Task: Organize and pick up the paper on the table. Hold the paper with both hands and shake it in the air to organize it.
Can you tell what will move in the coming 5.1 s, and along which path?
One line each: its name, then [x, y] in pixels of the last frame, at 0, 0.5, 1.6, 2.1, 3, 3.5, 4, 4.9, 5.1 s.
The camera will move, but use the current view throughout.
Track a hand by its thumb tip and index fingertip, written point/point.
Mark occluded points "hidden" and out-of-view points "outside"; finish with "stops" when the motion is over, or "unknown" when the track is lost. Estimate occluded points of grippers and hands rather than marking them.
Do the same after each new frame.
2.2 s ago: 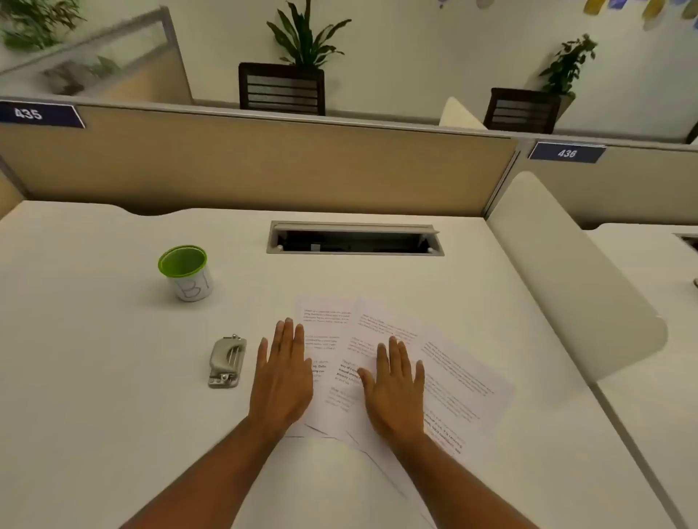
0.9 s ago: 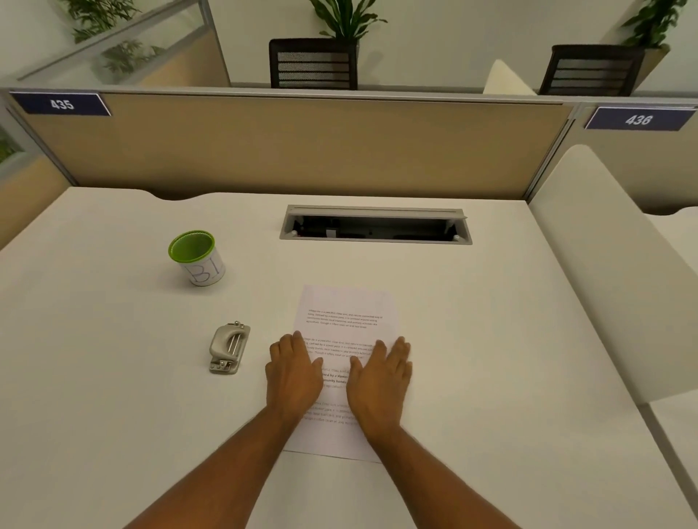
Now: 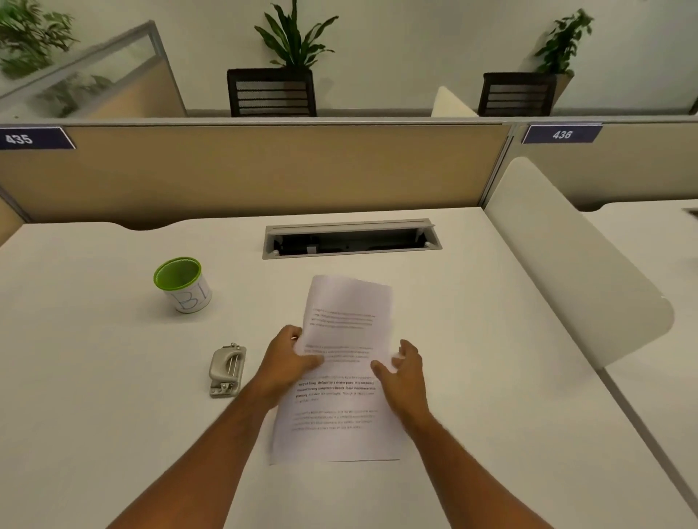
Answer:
stack of printed white paper: [340, 371] [334, 302] [326, 283] [342, 328] [344, 344] [375, 301] [368, 290] [347, 318] [347, 320]
left hand: [323, 360]/[310, 339] [293, 313]/[287, 284] [303, 324]/[299, 303] [267, 320]/[267, 307] [278, 351]/[280, 334] [288, 331]/[288, 312] [277, 340]/[272, 328] [297, 337]/[297, 318] [298, 332]/[300, 314]
right hand: [374, 363]/[400, 342] [375, 319]/[376, 302] [358, 355]/[367, 328] [415, 333]/[404, 320] [409, 372]/[401, 359] [402, 364]/[412, 335] [402, 311]/[393, 295] [385, 337]/[372, 323] [381, 355]/[374, 337]

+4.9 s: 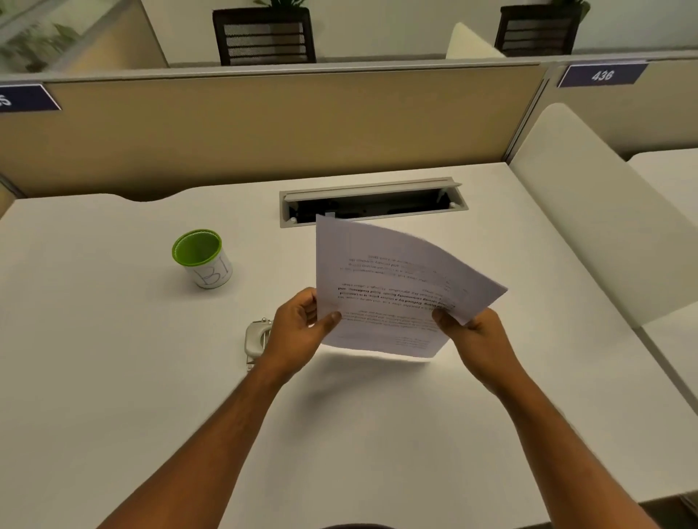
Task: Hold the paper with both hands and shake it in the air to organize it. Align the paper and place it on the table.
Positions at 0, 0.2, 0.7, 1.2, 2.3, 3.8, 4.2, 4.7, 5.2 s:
stack of printed white paper: [395, 290] [393, 292] [385, 258] [385, 300] [377, 293] [414, 335] [399, 331] [392, 338] [388, 343]
gray metal hole punch (stapler): [256, 342] [256, 342] [256, 342] [256, 342] [256, 342] [267, 343] [307, 332] [319, 334] [325, 335]
left hand: [340, 312]/[339, 292] [340, 307]/[343, 288] [354, 308]/[348, 289] [320, 301]/[314, 285] [321, 320]/[315, 309] [258, 326]/[265, 335] [291, 316]/[301, 322] [307, 316]/[316, 323] [315, 317]/[322, 325]
right hand: [437, 308]/[427, 295] [429, 326]/[422, 309] [436, 318]/[441, 292] [467, 303]/[459, 295] [463, 326]/[469, 331] [460, 359]/[453, 351] [446, 341]/[438, 332] [442, 341]/[433, 332] [438, 341]/[429, 332]

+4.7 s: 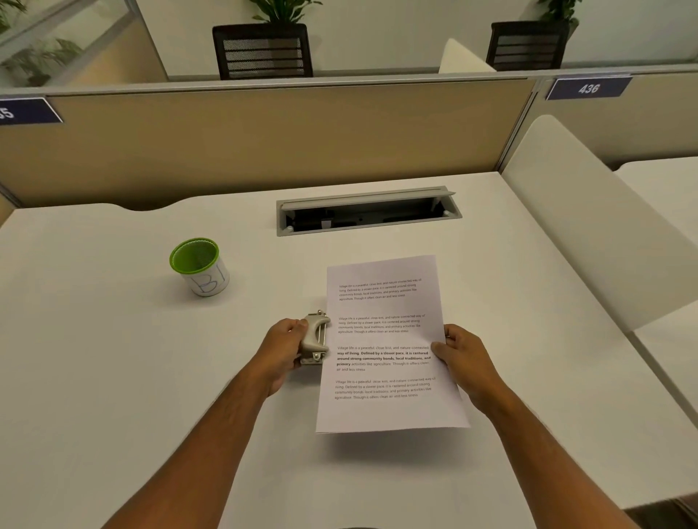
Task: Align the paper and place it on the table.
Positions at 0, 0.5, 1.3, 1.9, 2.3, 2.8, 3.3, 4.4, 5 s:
stack of printed white paper: [387, 344] [383, 349] [389, 348] [387, 349] [387, 351] [390, 351] [393, 352] [424, 337] [422, 337]
gray metal hole punch (stapler): [313, 338] [319, 340] [323, 345] [325, 347] [324, 350] [327, 348] [326, 345] [273, 346] [265, 356]
left hand: [303, 322]/[312, 329] [311, 323]/[318, 331] [316, 332]/[325, 336] [317, 333]/[326, 339] [319, 339]/[322, 338] [320, 333]/[319, 333] [315, 329]/[322, 340] [257, 329]/[264, 339] [250, 342]/[254, 358]
right hand: [436, 346]/[427, 338] [432, 346]/[423, 337] [437, 346]/[429, 335] [436, 346]/[427, 337] [437, 347]/[428, 338] [438, 346]/[431, 339] [442, 348]/[434, 339] [472, 349]/[465, 339] [469, 346]/[461, 336]

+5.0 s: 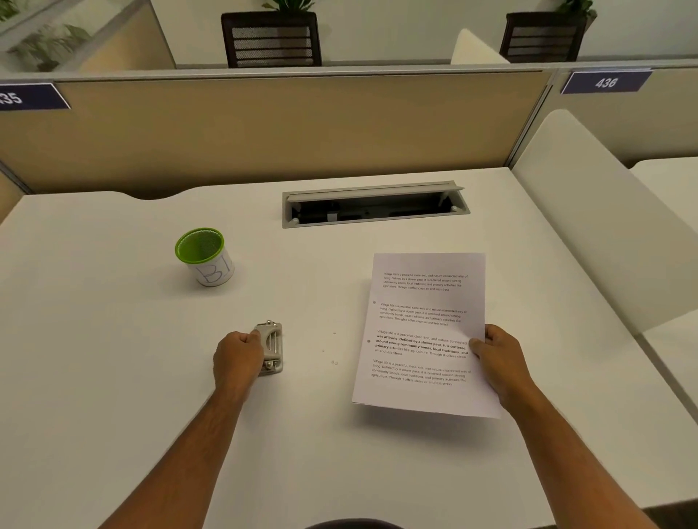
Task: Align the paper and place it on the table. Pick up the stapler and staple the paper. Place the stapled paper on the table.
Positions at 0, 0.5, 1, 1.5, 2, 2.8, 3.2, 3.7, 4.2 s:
stack of printed white paper: [426, 333] [424, 317] [447, 282] [452, 274] [452, 272] stops
tiny punched paper scraps: [333, 356] [333, 356] [333, 356] [333, 356] [333, 356] [333, 356] [333, 356] [329, 351] [340, 335]
left hand: [253, 333]/[258, 349] [350, 305]/[354, 308] [395, 282]/[399, 279] [406, 269]/[411, 267] [409, 268]/[409, 264] [320, 333]/[328, 326] [321, 379]/[312, 354] [319, 381]/[318, 347] [326, 357]/[329, 330]
right hand: [473, 343]/[466, 333] [470, 321]/[462, 311] [490, 272]/[490, 266] [492, 264]/[495, 260] [498, 262]/[501, 261] [397, 346]/[394, 342] [353, 395]/[351, 367] [339, 390]/[339, 362] [353, 356]/[353, 331]

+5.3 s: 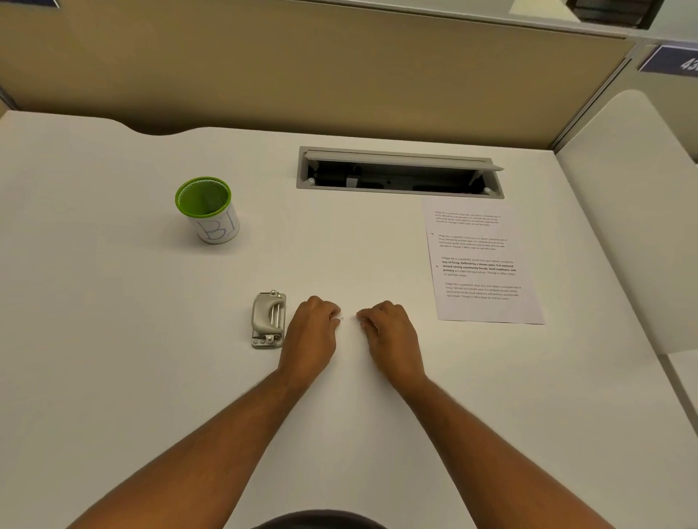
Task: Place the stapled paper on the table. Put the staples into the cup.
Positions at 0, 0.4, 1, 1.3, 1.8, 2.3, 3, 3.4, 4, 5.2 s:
left hand: [333, 321]/[337, 317] [341, 316]/[340, 320] [329, 320]/[338, 319] [327, 318]/[336, 314] [305, 323]/[323, 317] [302, 328]/[320, 320] [196, 210]/[194, 202] [193, 197]/[189, 199] [194, 201]/[190, 196] [331, 319]/[336, 314]
right hand: [368, 322]/[361, 317] [359, 316]/[354, 318] [372, 325]/[357, 321] [374, 323]/[361, 318] [396, 312]/[386, 312] [375, 311]/[365, 314] [235, 193]/[228, 199] [215, 182]/[211, 184] [219, 188]/[210, 184] [375, 311]/[369, 309]

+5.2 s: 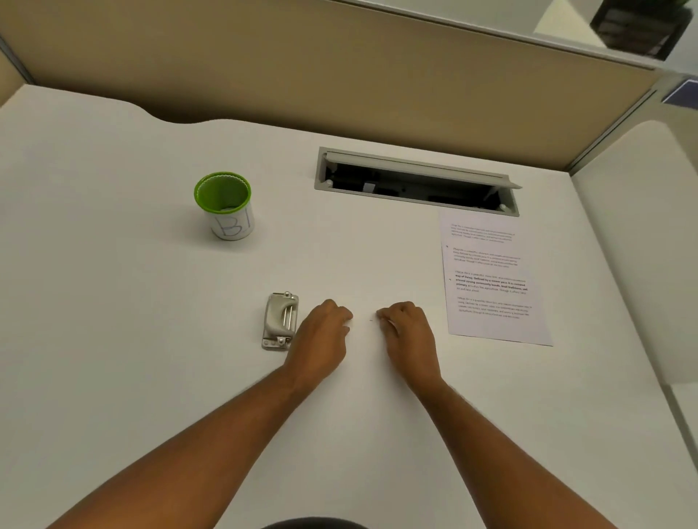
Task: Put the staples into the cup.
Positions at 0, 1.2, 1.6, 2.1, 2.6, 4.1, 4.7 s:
left hand: [343, 325]/[348, 321] [347, 319]/[346, 317] [315, 278]/[322, 276] [237, 213]/[235, 215] [210, 205]/[204, 190] [210, 199]/[208, 185] [273, 203]/[268, 202]
right hand: [387, 321]/[381, 318] [400, 321]/[388, 319] [408, 306]/[396, 303] [315, 231]/[304, 234] [240, 186]/[238, 185] [249, 186]/[246, 184] [346, 242]/[339, 234]

